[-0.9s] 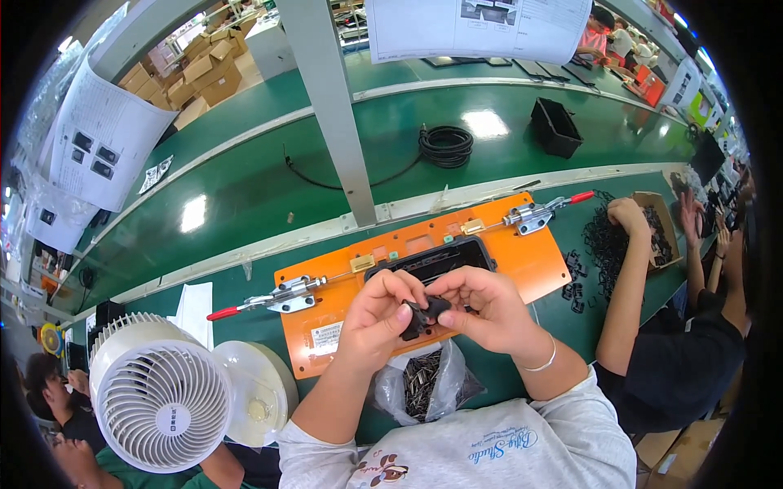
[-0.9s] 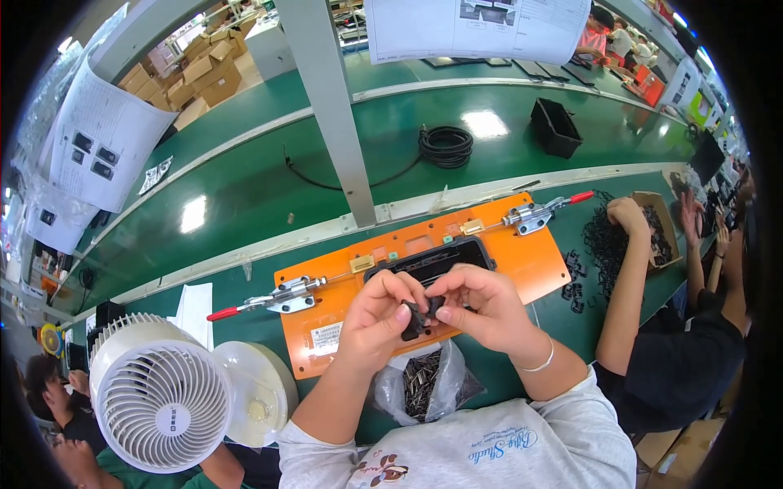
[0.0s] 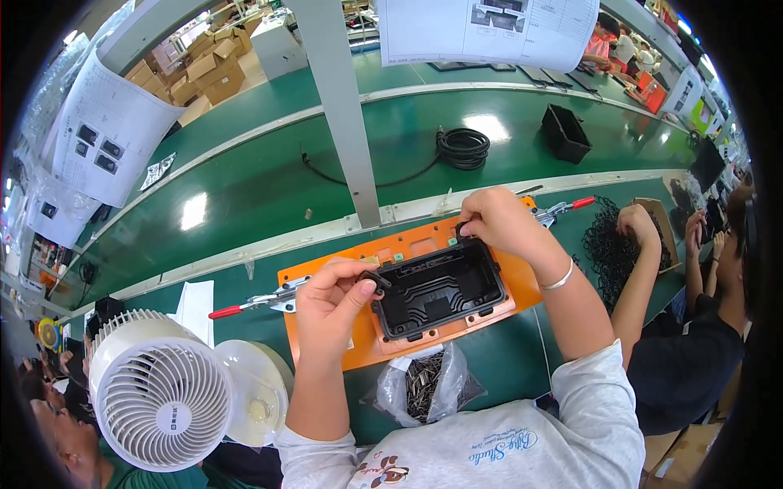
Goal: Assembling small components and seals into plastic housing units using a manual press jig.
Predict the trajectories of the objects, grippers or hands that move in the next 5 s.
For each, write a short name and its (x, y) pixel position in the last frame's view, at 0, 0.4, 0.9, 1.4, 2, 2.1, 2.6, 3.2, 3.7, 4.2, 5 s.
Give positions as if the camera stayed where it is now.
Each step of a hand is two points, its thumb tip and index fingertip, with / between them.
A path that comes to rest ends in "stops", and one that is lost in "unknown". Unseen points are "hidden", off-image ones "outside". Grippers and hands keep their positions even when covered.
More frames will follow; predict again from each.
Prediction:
black plastic latch clip: (377, 281) (376, 278) (386, 255) stops
small metal pin: hidden hidden hidden hidden hidden hidden hidden (435, 339) (482, 227) hidden hidden
left hand: (372, 284)/(372, 267) (369, 281)/(367, 268) (385, 249)/(379, 244) (385, 255)/(379, 252) (387, 243)/(383, 233) (387, 246)/(385, 232) (380, 278)/(370, 257) (412, 358)/(408, 348) (417, 390)/(419, 386) (378, 286)/(377, 281) (366, 273)/(363, 258)
right hand: (465, 228)/(468, 219) (462, 229)/(467, 213) (448, 310)/(464, 309) (448, 307)/(463, 307) (449, 305)/(462, 305) (446, 308)/(457, 308) (424, 388)/(422, 382) (452, 342)/(454, 336) (486, 229)/(487, 222) (497, 249)/(485, 223) (518, 244)/(514, 216)

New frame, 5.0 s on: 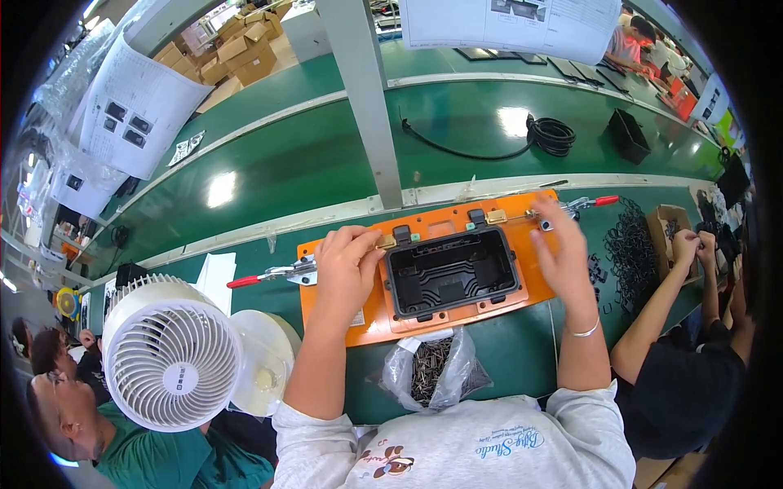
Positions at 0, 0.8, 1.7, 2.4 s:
red-handled toggle clamp lever: (598, 202) (598, 185) (599, 196) (599, 196)
red-handled toggle clamp lever: (252, 280) (252, 280) (247, 282) (233, 271)
left hand: (382, 253)/(380, 238) (467, 250)/(450, 212) (271, 279)/(268, 272) (237, 263)/(223, 266)
right hand: (536, 236)/(533, 207) (627, 140)/(618, 161) (519, 157)/(524, 147) (402, 242)/(408, 228)

